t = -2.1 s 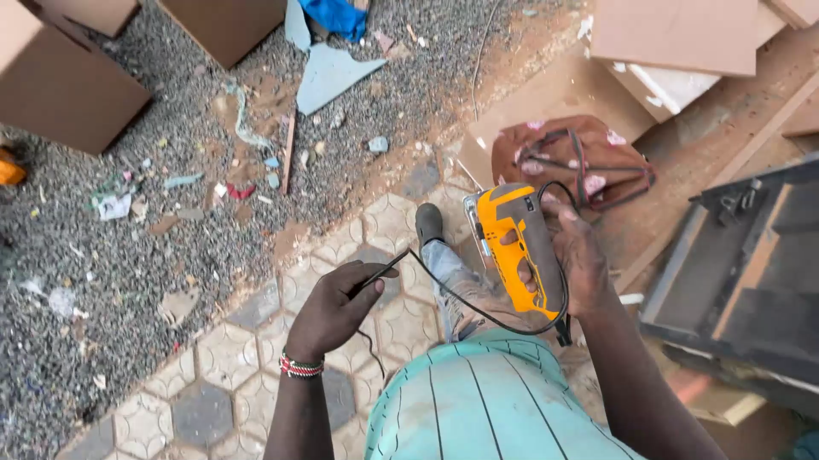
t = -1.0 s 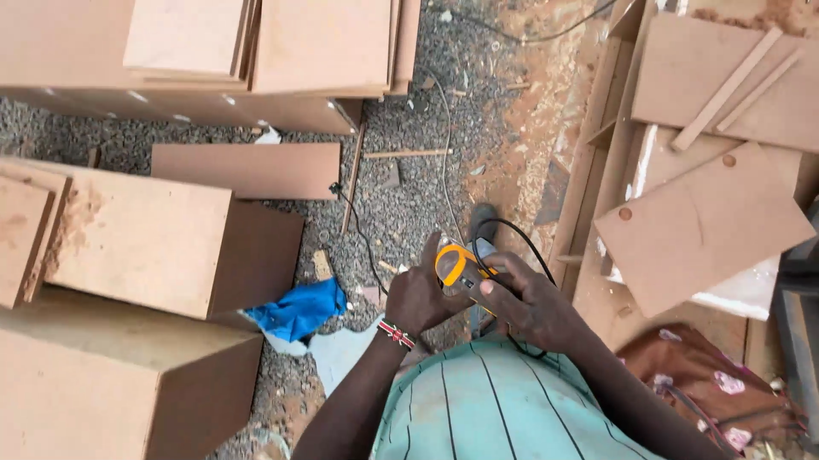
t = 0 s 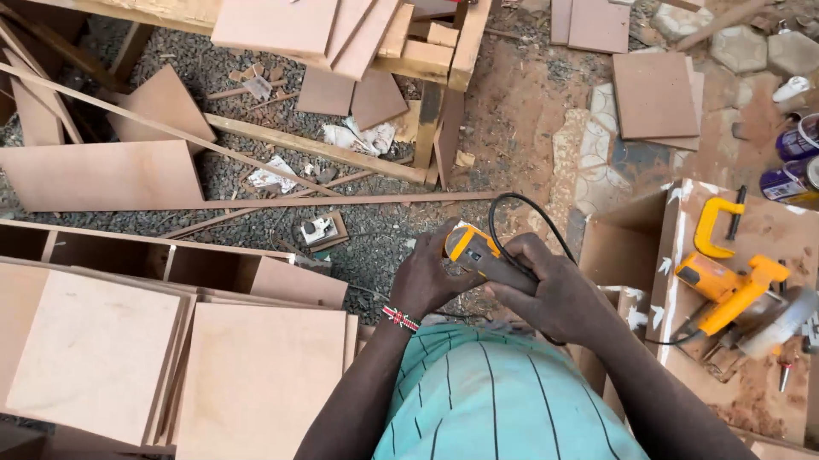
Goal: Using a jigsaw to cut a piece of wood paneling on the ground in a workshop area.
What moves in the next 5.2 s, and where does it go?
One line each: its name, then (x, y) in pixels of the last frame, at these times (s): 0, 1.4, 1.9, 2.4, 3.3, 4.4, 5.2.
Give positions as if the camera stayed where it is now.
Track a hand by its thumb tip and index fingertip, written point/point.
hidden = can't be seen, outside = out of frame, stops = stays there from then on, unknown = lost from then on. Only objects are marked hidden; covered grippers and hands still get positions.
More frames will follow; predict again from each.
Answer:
yellow Ingco jigsaw: (484, 256) outside outside stops
black jigsaw power cord: (525, 204) outside (520, 9) (517, 98) (325, 152) (363, 194) (355, 196)
left hand: (485, 277)/(455, 216) (507, 57)/(507, 72) (513, 44)/(516, 56) (453, 43)/(463, 72) (334, 149)/(342, 149) (324, 228)/(313, 231) (318, 228)/(313, 228)
right hand: (496, 279)/(512, 260) outside outside (409, 166)/(407, 183) (253, 136)/(258, 136) (331, 217)/(331, 215) (317, 222)/(326, 219)

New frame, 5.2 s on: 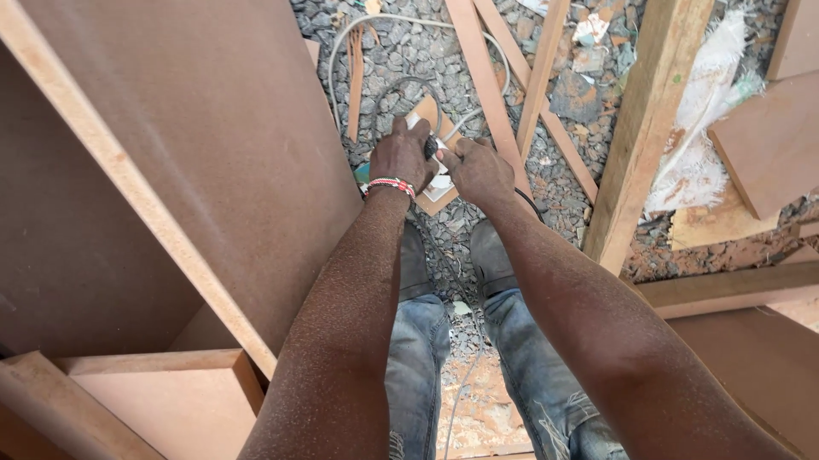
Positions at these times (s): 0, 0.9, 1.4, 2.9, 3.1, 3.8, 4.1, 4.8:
black jigsaw power cord: (527, 201) (451, 157) (495, 172) outside stops
black plug: (429, 147) outside outside outside outside hidden hidden hidden
left hand: (428, 159)/(425, 141) (434, 202)/(417, 238) (462, 281)/(463, 271) outside outside unknown
right hand: (442, 148)/(456, 164) (445, 164)/(443, 135) (443, 169)/(419, 120) unknown

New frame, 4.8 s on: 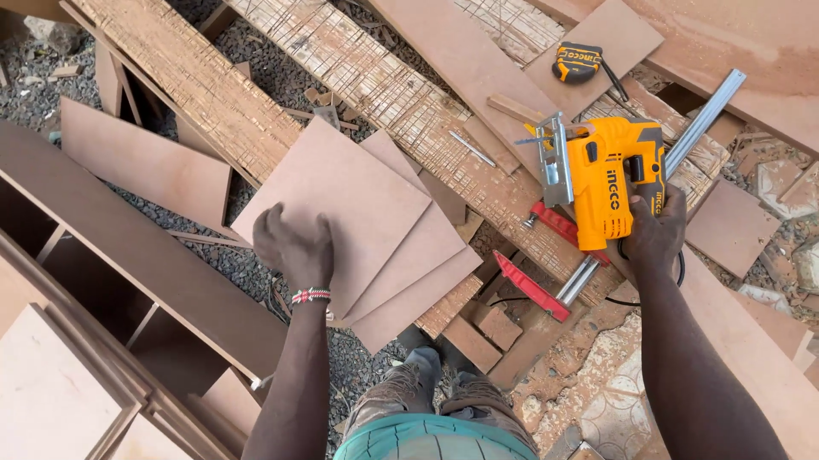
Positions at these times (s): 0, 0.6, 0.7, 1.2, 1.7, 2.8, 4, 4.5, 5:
yellow Ingco jigsaw: (609, 176) (600, 195) (591, 204) (729, 351) outside outside outside outside outside
square wood panel: (333, 211) (336, 204) (333, 206) (361, 351) (503, 408) (512, 346) stops
left hand: (324, 218)/(281, 207) (262, 235)/(297, 248) (251, 235)/(292, 245) (291, 396)/(318, 428) (447, 445)/outside (468, 363)/(417, 366) (548, 346)/(486, 308) (524, 332)/(475, 305) (518, 337)/(484, 310)
right hand: (636, 199)/(650, 192) (637, 192)/(636, 189) (622, 186)/(615, 181) (792, 356)/(728, 308) outside outside outside outside outside

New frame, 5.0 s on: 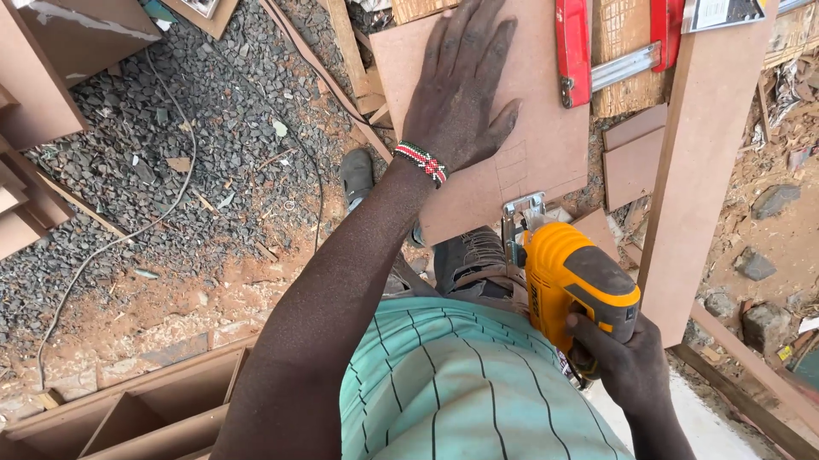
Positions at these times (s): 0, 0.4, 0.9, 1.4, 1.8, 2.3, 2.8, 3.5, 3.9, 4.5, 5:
yellow Ingco jigsaw: (573, 287) (576, 296) (591, 312) (583, 319) (581, 303) (584, 284) (581, 281) (579, 279) (579, 276) (576, 273) (573, 269)
left hand: (518, 96)/(512, 20) (534, 244)/(499, 254) (540, 270)/(530, 288) (515, 285)/(541, 266) (512, 86)/(492, 20) (523, 76)/(500, 12) (521, 79)/(501, 12) (521, 81)/(503, 13) stops
right hand: (573, 317)/(575, 319) (575, 325)/(575, 315) (598, 344)/(588, 332) (586, 349)/(579, 342) (581, 319)/(581, 337) (586, 310)/(588, 333) (585, 308)/(591, 333) (582, 305)/(589, 333) (582, 303)/(588, 327) (582, 299)/(585, 314) (579, 295)/(581, 309)

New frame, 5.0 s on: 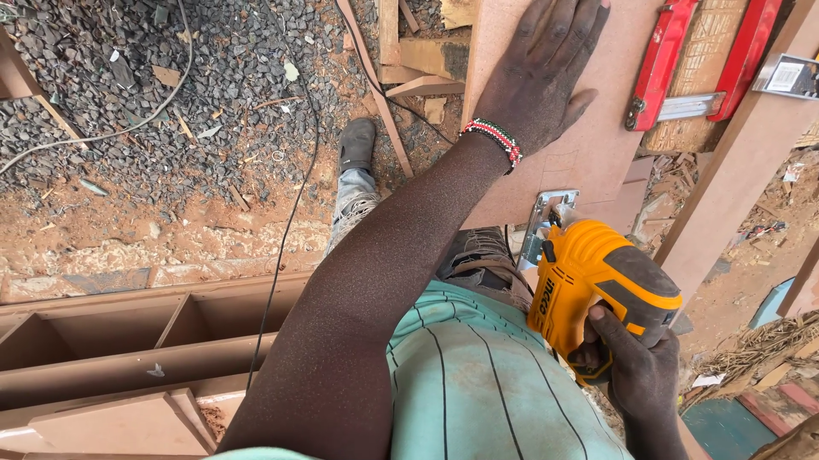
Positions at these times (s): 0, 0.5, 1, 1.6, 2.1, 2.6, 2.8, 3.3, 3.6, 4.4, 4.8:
yellow Ingco jigsaw: (595, 284) (602, 343) (615, 356) (592, 365) (568, 347) (544, 328) (560, 324) (578, 318) (564, 305) (551, 284) (553, 283)
square wood panel: (557, 105) (550, 114) (557, 100) (554, 143) (815, 27) (779, 73) stops
square wood panel: hidden hidden hidden outside outside outside outside outside (552, 48) (541, 70) (548, 76)
square wood panel: hidden hidden outside outside outside outside outside (475, 146) (486, 189) (506, 195) (512, 195)
left hand: (595, 87)/(606, 7) (589, 92)/(605, 12) (506, 79)/(448, 74) (460, 85)/(426, 146) outside outside outside (419, 62)/(387, 97) (442, 137)/(411, 150) (474, 158)/(430, 146) (476, 158)/(433, 136)
right hand: (597, 310)/(594, 324) (597, 376)/(602, 394) (609, 383)/(605, 376) (589, 388)/(582, 384) (556, 366)/(553, 372) (534, 345)/(547, 320) (536, 356)/(555, 346) (577, 355)/(570, 349) (561, 338)/(552, 341) (542, 318)/(548, 326) (543, 316)/(547, 330)

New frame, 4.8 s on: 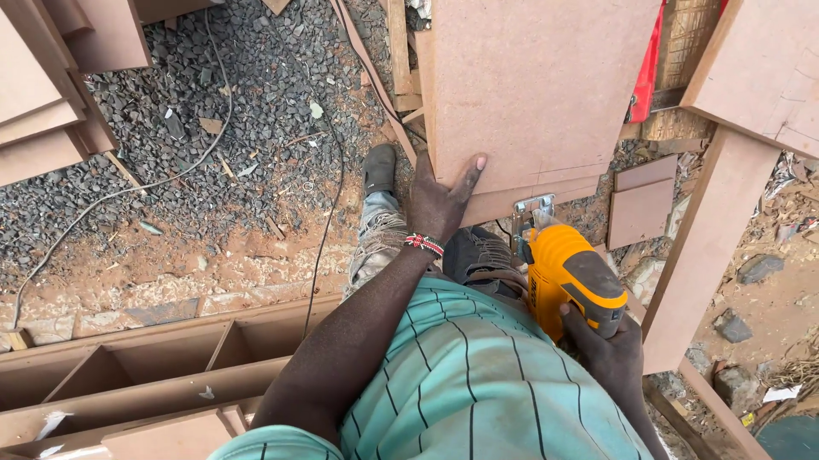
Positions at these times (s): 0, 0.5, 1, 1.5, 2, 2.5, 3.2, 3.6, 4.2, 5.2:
yellow Ingco jigsaw: (571, 275) (572, 276) (571, 277) (571, 276) (573, 271) (573, 268) (572, 297) (580, 316) (565, 320) (564, 323)
square wood panel: (535, 83) (535, 78) (534, 84) (531, 84) (531, 83) (530, 81) (533, 71) outside outside outside
square wood panel: (525, 198) (528, 195) (530, 197) (528, 196) (528, 196) (524, 197) (525, 192) (518, 80) outside outside
left hand: (482, 161)/(443, 149) (481, 162)/(444, 166) (482, 162)/(436, 142) (482, 164)/(448, 153) (483, 165)/(442, 161) (484, 166)/(441, 162) (473, 147)/(446, 140) (438, 9)/(377, 19) outside outside
right hand: (564, 306)/(570, 321) (563, 310)/(572, 316) (562, 308)/(572, 306) (565, 308)/(569, 308) (568, 302)/(574, 304) (570, 298)/(575, 302) (571, 333)/(581, 351) (574, 353)/(579, 360) (560, 350)/(562, 353) (556, 348)/(556, 346)

